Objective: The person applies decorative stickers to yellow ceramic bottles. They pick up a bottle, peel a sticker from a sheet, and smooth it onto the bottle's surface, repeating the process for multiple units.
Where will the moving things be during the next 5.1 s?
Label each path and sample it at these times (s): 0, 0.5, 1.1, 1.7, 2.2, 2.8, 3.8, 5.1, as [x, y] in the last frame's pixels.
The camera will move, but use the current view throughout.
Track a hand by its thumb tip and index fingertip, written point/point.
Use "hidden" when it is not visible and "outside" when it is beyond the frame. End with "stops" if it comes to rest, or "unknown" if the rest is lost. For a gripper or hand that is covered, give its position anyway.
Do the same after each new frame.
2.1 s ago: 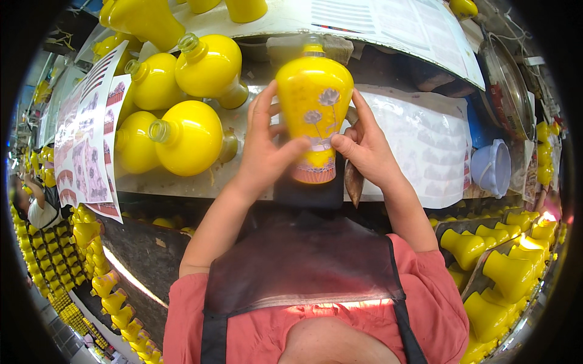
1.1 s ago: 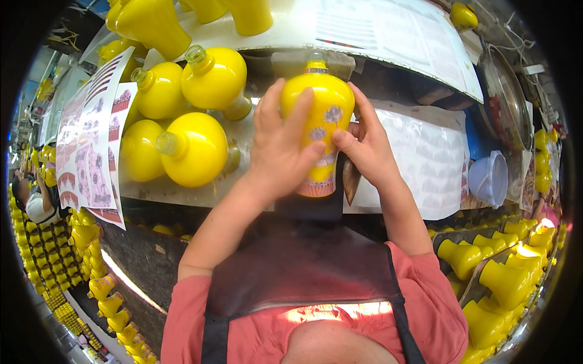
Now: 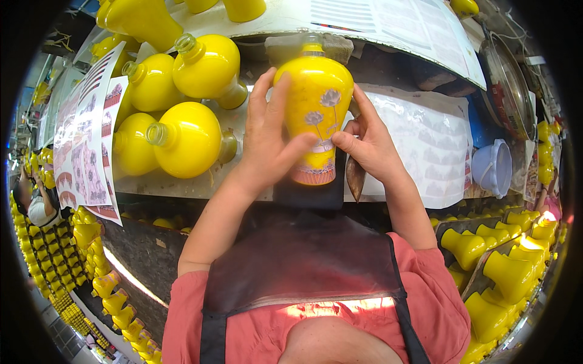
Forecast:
brown scraper: [355, 177] [369, 169] [372, 161] [358, 165] [354, 162] [354, 159] [358, 158] [371, 148]
left hand: [312, 136]/[285, 75] [299, 127]/[267, 71] [299, 140]/[266, 79] [306, 140]/[269, 78] [303, 137]/[269, 78] [319, 141]/[277, 82] [323, 141]/[282, 84] [325, 142]/[279, 84]
right hand: [332, 136]/[346, 83] [351, 121]/[351, 86] [355, 105]/[353, 69] [338, 115]/[343, 69] [328, 107]/[344, 64] [329, 113]/[345, 68] [333, 112]/[345, 69] [356, 100]/[347, 61]

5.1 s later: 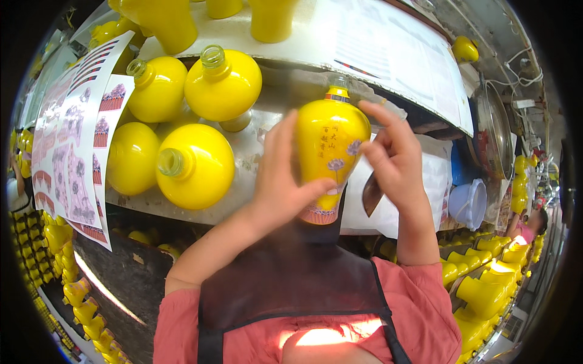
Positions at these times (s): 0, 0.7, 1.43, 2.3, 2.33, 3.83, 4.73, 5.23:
brown scraper: [373, 191] [352, 212] [352, 203] [351, 210] [352, 210] [367, 192] [378, 190] [360, 226]
left hand: [330, 181]/[291, 115] [318, 175]/[314, 121] [318, 172]/[320, 123] [295, 142]/[287, 99] [296, 144]/[287, 100] [336, 183]/[298, 113] [334, 185]/[297, 111] [322, 187]/[287, 113]
right hand: [365, 145]/[363, 107] [336, 171]/[358, 117] [341, 161]/[353, 114] [338, 168]/[361, 115] [338, 168]/[360, 116] [343, 142]/[355, 113] [361, 138]/[361, 106] [342, 180]/[356, 136]

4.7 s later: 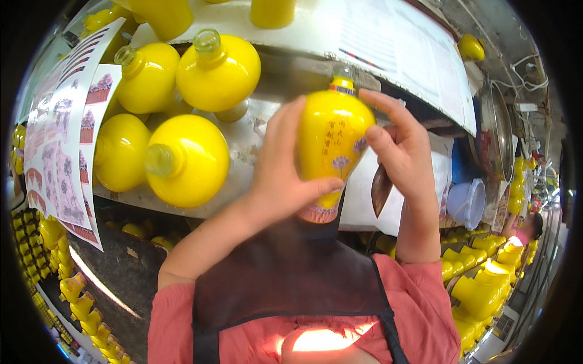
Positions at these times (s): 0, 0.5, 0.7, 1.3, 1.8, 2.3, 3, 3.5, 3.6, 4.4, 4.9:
brown scraper: [381, 188] [359, 223] [353, 220] [349, 223] [354, 220] [352, 220] [351, 219] [351, 218] [351, 218] [373, 180] [357, 163]
left hand: [334, 181]/[297, 102] [321, 183]/[286, 103] [320, 182]/[284, 103] [321, 177]/[336, 126] [320, 180]/[331, 124] [318, 180]/[329, 123] unknown
right hand: [365, 133]/[365, 99] [343, 176]/[358, 129] [336, 174]/[354, 128] [332, 178]/[359, 130] [340, 173]/[358, 129] [341, 169]/[354, 126] [341, 171]/[358, 124] [340, 169]/[357, 127] [339, 169]/[357, 126] [386, 136]/[363, 133] [360, 177]/[364, 177]

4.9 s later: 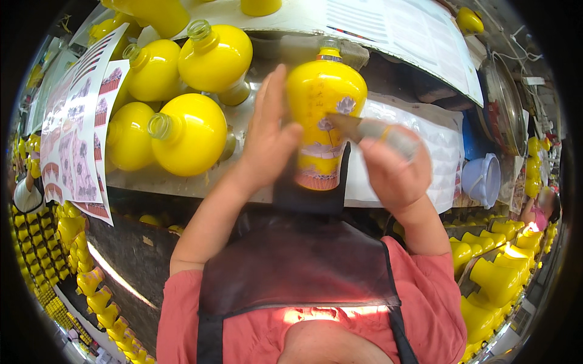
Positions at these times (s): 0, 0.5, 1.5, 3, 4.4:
brown scraper: [353, 128] [361, 185] [371, 167] [369, 147] [389, 112]
left hand: [307, 127]/[284, 68] [306, 144]/[282, 86] [312, 138]/[282, 79] [324, 113]/[307, 73] [334, 107]/[322, 69]
right hand: [359, 144]/[360, 140] [358, 144]/[366, 115] [368, 120]/[376, 91] [354, 108]/[345, 79] [341, 77]/[359, 75]

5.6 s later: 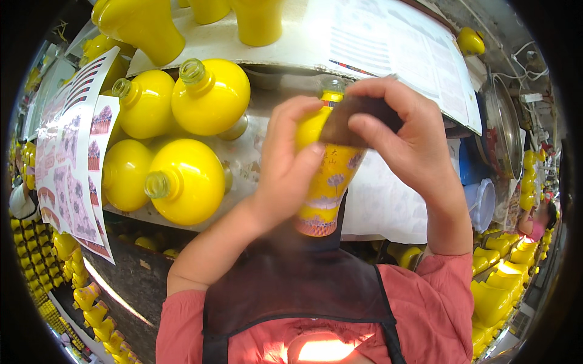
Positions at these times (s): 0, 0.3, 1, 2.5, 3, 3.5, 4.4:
yellow bottle with flower decals: [326, 161] [326, 162] [331, 168] [315, 153] stops
brown scraper: [357, 122] [355, 115] [368, 199] [353, 201] [340, 217] [340, 218] [361, 165]
left hand: [318, 146]/[317, 108] [309, 144]/[308, 104] [301, 123]/[315, 107] [293, 137]/[286, 103] [308, 178]/[273, 127] [315, 182]/[272, 127] [327, 190]/[272, 125]
right hand: [360, 117]/[356, 89] [368, 111]/[364, 90] [368, 156]/[368, 117] [346, 161]/[348, 124] [330, 176]/[347, 132] [329, 178]/[347, 132] [361, 170]/[370, 151]

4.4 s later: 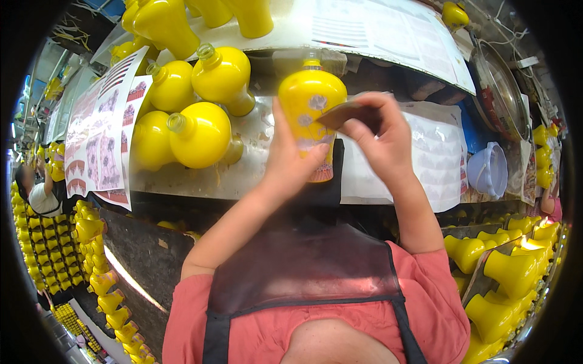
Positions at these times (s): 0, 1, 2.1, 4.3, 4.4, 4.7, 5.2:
brown scraper: [348, 116] [355, 111] [348, 134] [309, 145] [306, 156] [312, 166] [347, 123]
left hand: [325, 147]/[273, 98] [302, 139]/[274, 106] [318, 176]/[294, 130] [302, 76]/[300, 68] [305, 76]/[300, 68] [303, 72]/[299, 68] [301, 72]/[301, 70]
right hand: [349, 121]/[353, 102] [351, 118]/[362, 104] [347, 156]/[349, 147] [325, 140]/[313, 129] [320, 158]/[307, 150] [329, 170]/[316, 168] [351, 129]/[356, 113]

